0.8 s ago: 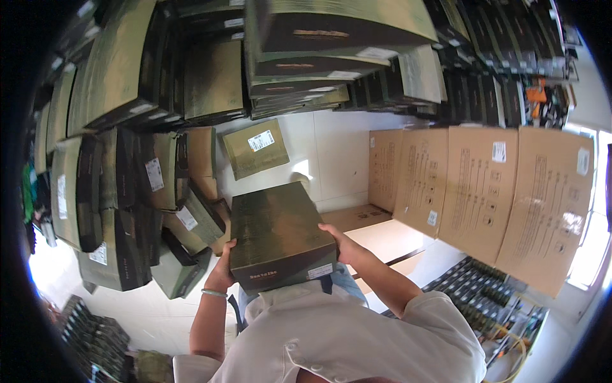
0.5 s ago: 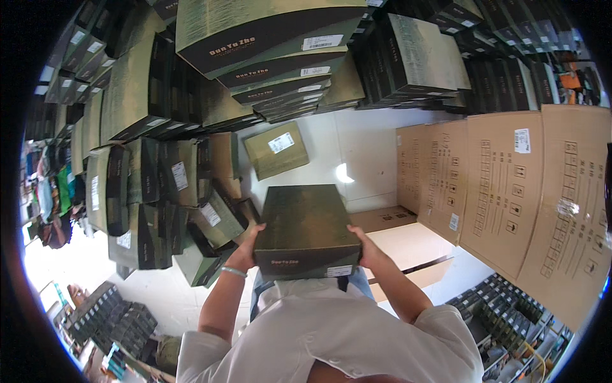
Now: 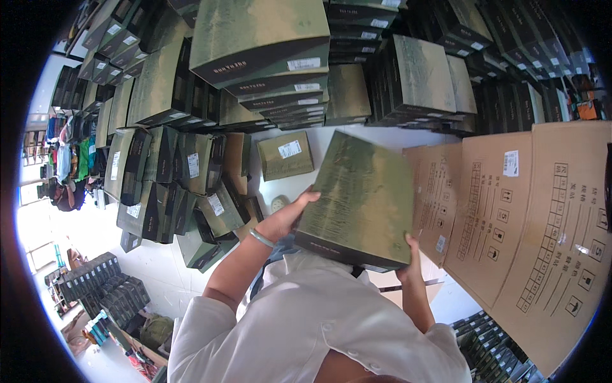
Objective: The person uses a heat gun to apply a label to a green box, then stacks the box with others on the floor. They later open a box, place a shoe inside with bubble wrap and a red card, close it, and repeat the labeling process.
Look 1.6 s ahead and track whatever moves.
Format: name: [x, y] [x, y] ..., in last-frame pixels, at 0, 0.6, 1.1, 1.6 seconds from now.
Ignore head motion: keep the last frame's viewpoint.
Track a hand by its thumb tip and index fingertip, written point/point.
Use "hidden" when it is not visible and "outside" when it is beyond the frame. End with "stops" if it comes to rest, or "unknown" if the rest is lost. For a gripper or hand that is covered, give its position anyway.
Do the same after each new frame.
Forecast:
green shoe box: [358, 201] outside [272, 21] outside
left hand: [318, 193]/[326, 194] [210, 144]/[232, 131] [266, 219]/[276, 206] [291, 287]/[295, 283]
right hand: [409, 235]/[395, 229] outside outside [356, 170]/[359, 168]

